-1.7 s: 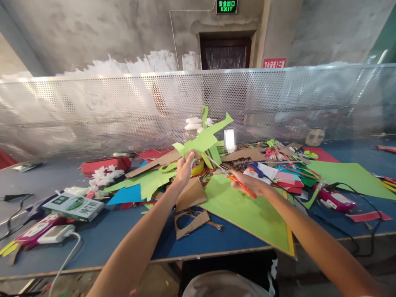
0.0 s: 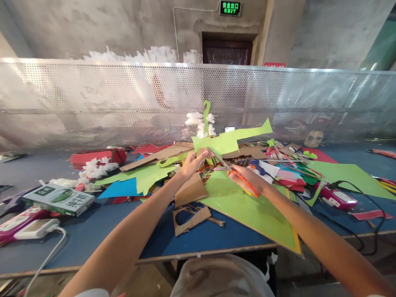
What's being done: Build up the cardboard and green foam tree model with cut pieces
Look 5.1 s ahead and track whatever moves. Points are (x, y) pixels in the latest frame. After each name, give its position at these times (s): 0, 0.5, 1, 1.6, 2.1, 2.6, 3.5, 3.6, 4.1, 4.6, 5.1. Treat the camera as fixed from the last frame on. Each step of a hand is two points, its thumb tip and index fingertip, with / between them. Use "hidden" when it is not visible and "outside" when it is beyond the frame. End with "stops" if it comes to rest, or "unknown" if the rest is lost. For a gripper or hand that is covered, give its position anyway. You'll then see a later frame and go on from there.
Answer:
orange and yellow scissors: (235, 173) (235, 173) (235, 175) (236, 174) (240, 173) (243, 174) (243, 174) (242, 174) (241, 175) stops
irregular light green sheet: (224, 142) (224, 141) (222, 145) (213, 147) (210, 146) (212, 149) (214, 150) (215, 151) (216, 154) stops
small brown cardboard piece: (204, 153) (204, 152) (205, 154) (206, 154) (207, 156) (209, 161) (210, 165) (210, 165) (210, 168) stops
left hand: (209, 151)/(207, 161) (208, 150)/(207, 161) (210, 153)/(209, 162) (210, 152)/(210, 161) (212, 155)/(200, 165) (217, 163)/(213, 171) (215, 167)/(214, 175) (215, 167)/(212, 175) (217, 170)/(213, 178) stops
right hand: (227, 176)/(229, 177) (226, 174)/(229, 177) (226, 173)/(229, 177) (226, 173)/(228, 177) (236, 175)/(231, 175) (238, 177)/(240, 178) (236, 180)/(240, 179) (237, 180)/(239, 179) (235, 181)/(236, 180) (234, 183)/(235, 180) (232, 182)/(233, 181)

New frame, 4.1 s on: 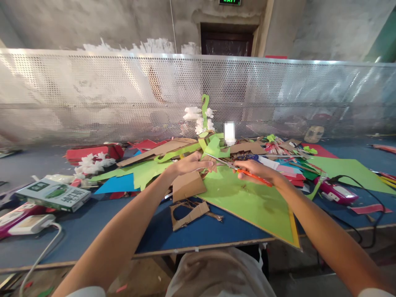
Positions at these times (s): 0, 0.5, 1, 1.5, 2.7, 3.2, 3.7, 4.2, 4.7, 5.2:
orange and yellow scissors: (239, 170) (239, 171) (236, 170) (238, 167) (228, 165) (230, 162) (235, 163) (244, 149) stops
irregular light green sheet: (214, 148) (215, 149) (215, 150) (211, 151) (205, 161) (202, 153) (199, 144) (205, 174) stops
small brown cardboard piece: (209, 163) (209, 164) (209, 165) (212, 171) (216, 178) (219, 176) (221, 180) (226, 160) (222, 158) (222, 158)
left hand: (215, 165)/(211, 173) (214, 165)/(209, 173) (214, 167)/(212, 175) (215, 172)/(206, 177) (218, 184)/(211, 189) unknown
right hand: (234, 176)/(235, 175) (232, 177)/(233, 175) (230, 177)/(231, 176) (228, 175)/(230, 169) (217, 178)/(222, 163) (220, 176)/(225, 161) (225, 179)/(227, 162) (231, 158)/(239, 148) (228, 158)/(237, 149) (227, 159)/(235, 150)

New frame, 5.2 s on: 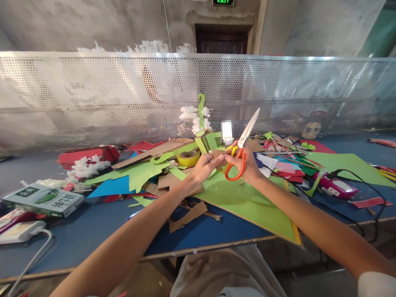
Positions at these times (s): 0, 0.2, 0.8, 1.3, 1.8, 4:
orange and yellow scissors: (239, 148) (239, 148) (238, 149) (234, 150) (235, 165) (240, 187)
small brown cardboard piece: (218, 156) (218, 155) (217, 156) (207, 151) (199, 150) (209, 163)
left hand: (228, 155)/(215, 167) (227, 155)/(216, 167) (225, 154)/(216, 165) (212, 148)/(202, 160) (205, 147)/(194, 157) unknown
right hand: (224, 156)/(232, 147) (223, 156)/(232, 147) (223, 156)/(232, 147) (225, 155)/(228, 149) (224, 169)/(226, 166) (210, 164)/(213, 162)

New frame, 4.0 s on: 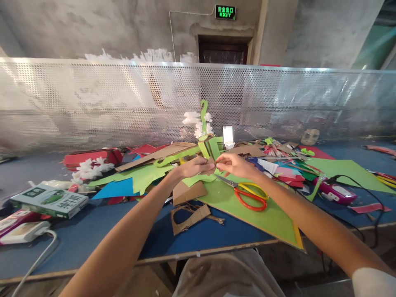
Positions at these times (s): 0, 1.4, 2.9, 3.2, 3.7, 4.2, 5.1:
small brown cardboard piece: (212, 166) (217, 165) (217, 164) (218, 164) (217, 161) (219, 166) (224, 165)
right hand: (213, 168)/(216, 166) (220, 165)/(222, 165) (219, 166)/(219, 164) (219, 166)/(220, 163) (221, 160)/(221, 160) (220, 170)/(221, 164) (219, 165)/(221, 160)

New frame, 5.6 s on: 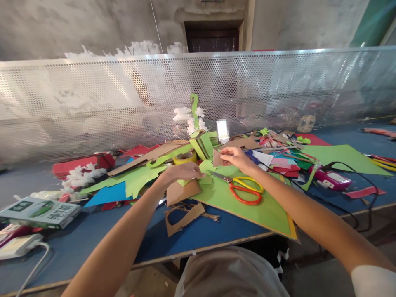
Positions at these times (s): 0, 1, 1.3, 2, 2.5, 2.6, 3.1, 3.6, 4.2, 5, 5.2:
small brown cardboard piece: (217, 158) (212, 162) (209, 161) (207, 160) (206, 157) (207, 157) (209, 157) (210, 158) (209, 158) (206, 156) (206, 156)
blue hot glue gun: (251, 156) (251, 156) (251, 156) (252, 141) (233, 144) (231, 146) (231, 149) stops
right hand: (219, 157)/(219, 155) (216, 158)/(220, 154) (243, 152)/(253, 154) (246, 146)/(249, 148) (228, 150)/(233, 155) (227, 153)/(229, 154) (225, 154)/(227, 155) (225, 154)/(228, 154) (224, 155)/(229, 155) stops

